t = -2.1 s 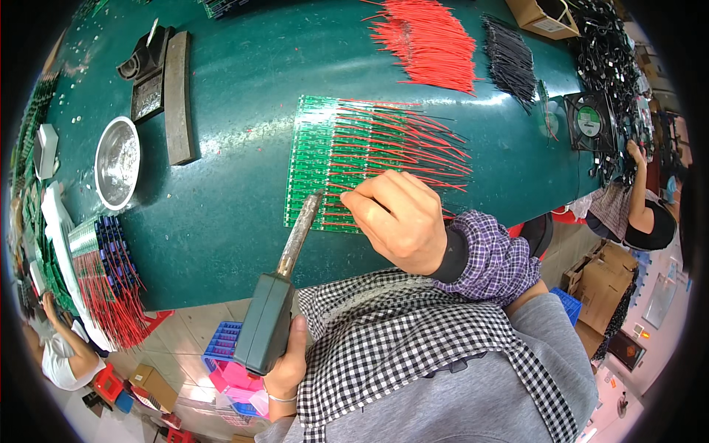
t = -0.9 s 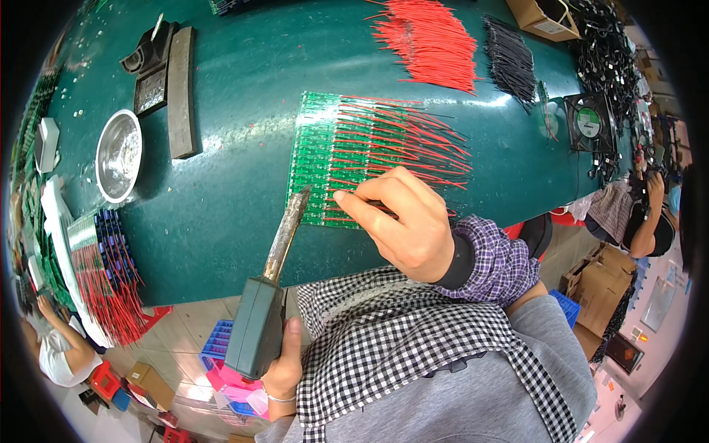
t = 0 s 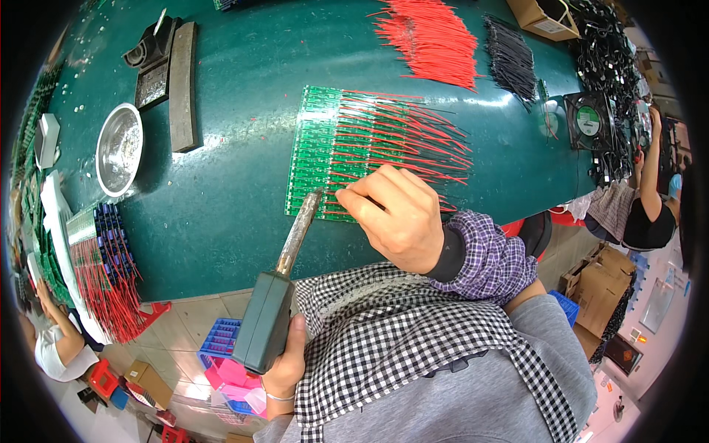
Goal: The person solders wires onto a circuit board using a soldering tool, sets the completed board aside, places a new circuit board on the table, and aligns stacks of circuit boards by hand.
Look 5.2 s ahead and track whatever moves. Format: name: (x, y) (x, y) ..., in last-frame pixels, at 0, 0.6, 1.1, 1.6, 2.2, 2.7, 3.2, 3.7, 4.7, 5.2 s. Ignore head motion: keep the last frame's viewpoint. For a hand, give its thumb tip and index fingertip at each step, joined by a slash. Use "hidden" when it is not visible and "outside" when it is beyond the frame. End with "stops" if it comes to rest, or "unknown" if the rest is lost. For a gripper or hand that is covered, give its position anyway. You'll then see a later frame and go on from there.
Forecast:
dark green soldering gun: (274, 290) (271, 292) (267, 295) (271, 297) (276, 295) (263, 305) (253, 297) (253, 294) (246, 299) (258, 300)
short black wire: hidden hidden hidden hidden hidden hidden hidden hidden (509, 89) (332, 208)
left hand: (294, 320)/(271, 300) (292, 319)/(271, 302) (292, 321)/(265, 300) (293, 325)/(266, 305) (295, 323)/(275, 307) (288, 328)/(267, 313) (283, 320)/(249, 301) (287, 317)/(252, 296) (281, 319)/(250, 302) (289, 326)/(260, 307)
right hand: (358, 207)/(349, 195) (357, 207)/(348, 195) (357, 208)/(349, 196) (356, 212)/(349, 201) (354, 212)/(348, 201) (354, 212)/(347, 201) (431, 129)/(430, 117) (435, 78)/(440, 76) (519, 75)/(521, 74) (358, 215)/(353, 207)

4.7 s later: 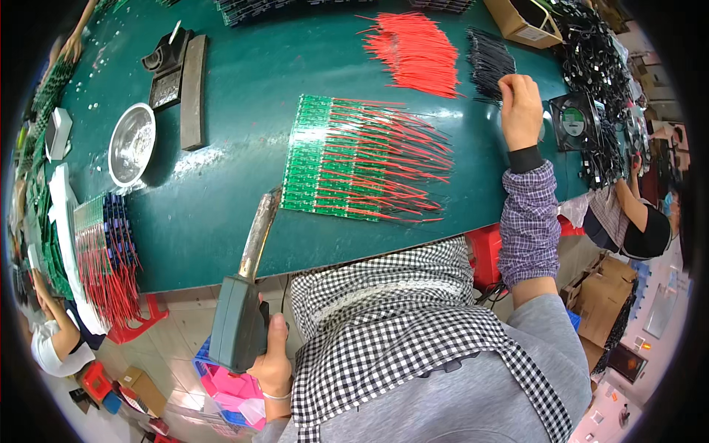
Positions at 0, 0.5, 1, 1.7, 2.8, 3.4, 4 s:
dark green soldering gun: (240, 295) (252, 297) (267, 289) (272, 285) (258, 294) (270, 291) (274, 288)
short red wire: hidden hidden hidden hidden (404, 199) (324, 210) (324, 210)
short black wire: (494, 97) (324, 204) (334, 206) (333, 206) hidden hidden hidden
left hand: (274, 317)/(244, 298) (281, 324)/(254, 304) (286, 320)/(264, 302) (290, 318)/(272, 303) (285, 322)/(262, 302) (291, 323)/(270, 306) (291, 322)/(275, 307)
right hand: (503, 83)/(505, 82) (348, 212)/(342, 202) (357, 214)/(353, 208) (356, 216)/(353, 210) (407, 213)/(402, 203) (344, 219)/(340, 211) (344, 217)/(341, 210)

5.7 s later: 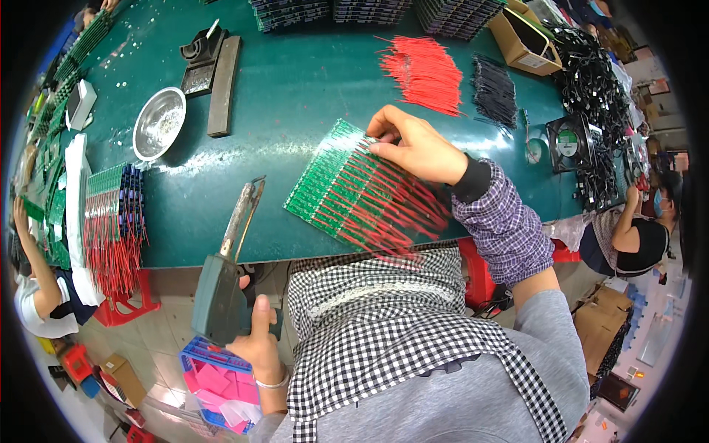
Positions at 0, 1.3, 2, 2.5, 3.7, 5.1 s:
dark green soldering gun: (223, 275) (244, 245) (259, 254) (261, 254) (169, 409) (177, 286)
green circuit board with wires: (349, 190) (347, 213) (343, 214) (344, 215) (107, 210) (104, 199)
left hand: (258, 294)/(239, 277) (280, 273)/(257, 244) (304, 284)/(274, 254) (307, 287)/(275, 256) (192, 392)/(168, 387) (219, 286)/(190, 273)
right hand: (371, 149)/(374, 140) (363, 195)/(369, 150) (343, 216)/(369, 142) (345, 217)/(370, 145) (115, 189)/(113, 180) outside

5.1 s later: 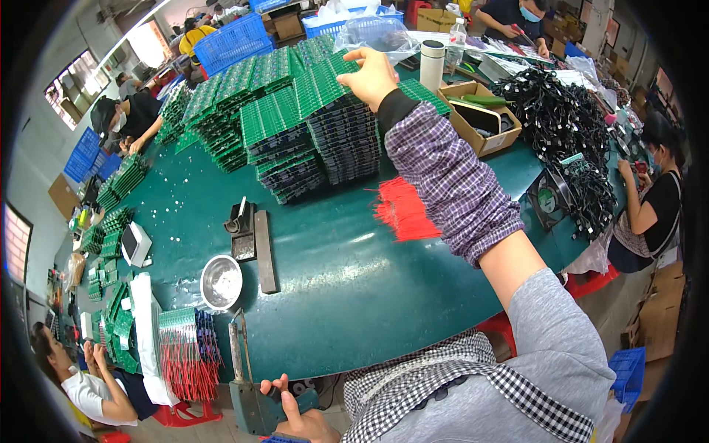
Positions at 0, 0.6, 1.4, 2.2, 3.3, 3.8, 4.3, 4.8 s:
dark green soldering gun: (248, 393) (259, 380) (293, 348) (299, 335) (302, 342) (312, 339) (338, 343) (342, 333)
bare green circuit board: (330, 82) (353, 288) (356, 307) stops
short red wire: hidden hidden hidden (399, 213) (389, 238) (380, 267) (380, 273) (396, 237)
left hand: (280, 393)/(257, 386) (294, 386)/(272, 375) (329, 363)/(304, 347) (332, 350)/(309, 334) (338, 356)/(309, 338) (342, 356)/(317, 340) (355, 362)/(333, 345) (361, 354)/(348, 346)
right hand: (337, 79)/(348, 58) (379, 299)/(379, 277) (419, 227)/(419, 223) (412, 214)/(405, 209) (408, 261)/(409, 254) (400, 267)/(388, 259) (397, 279)/(388, 269) (408, 238)/(397, 234)

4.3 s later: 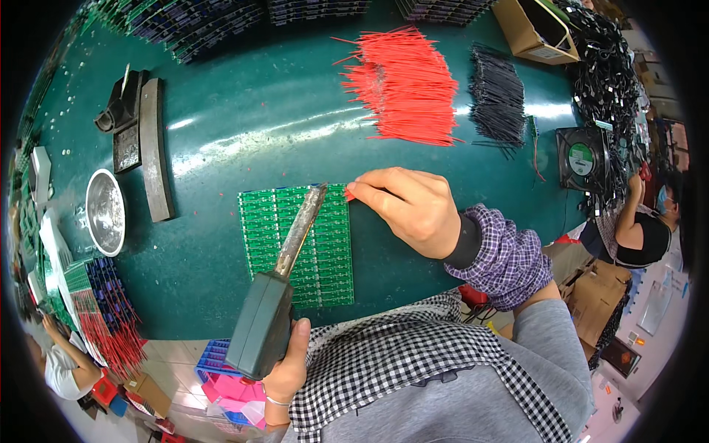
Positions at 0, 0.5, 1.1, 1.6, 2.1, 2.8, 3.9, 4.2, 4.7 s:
dark green soldering gun: (273, 292) (278, 288) (277, 368) (279, 395) (287, 381) (259, 429) (246, 384) (252, 384) (241, 415)
short red wire: (345, 189) (384, 133) hidden hidden hidden hidden hidden hidden hidden
left hand: (298, 323)/(267, 297) (309, 323)/(288, 310) (323, 373)/(288, 368) (329, 389)/(298, 388) (339, 371)/(299, 372) (305, 408)/(273, 412) (300, 371)/(268, 373) (302, 374)/(276, 373) (269, 404)/(255, 399)
right hand: (372, 204)/(359, 186) (403, 138)/(389, 130) (401, 76)/(388, 64) (359, 313)/(343, 315) (337, 288)/(322, 294) (322, 286)/(312, 303) (321, 282)/(310, 293) (323, 290)/(306, 299) (328, 312)/(319, 329)

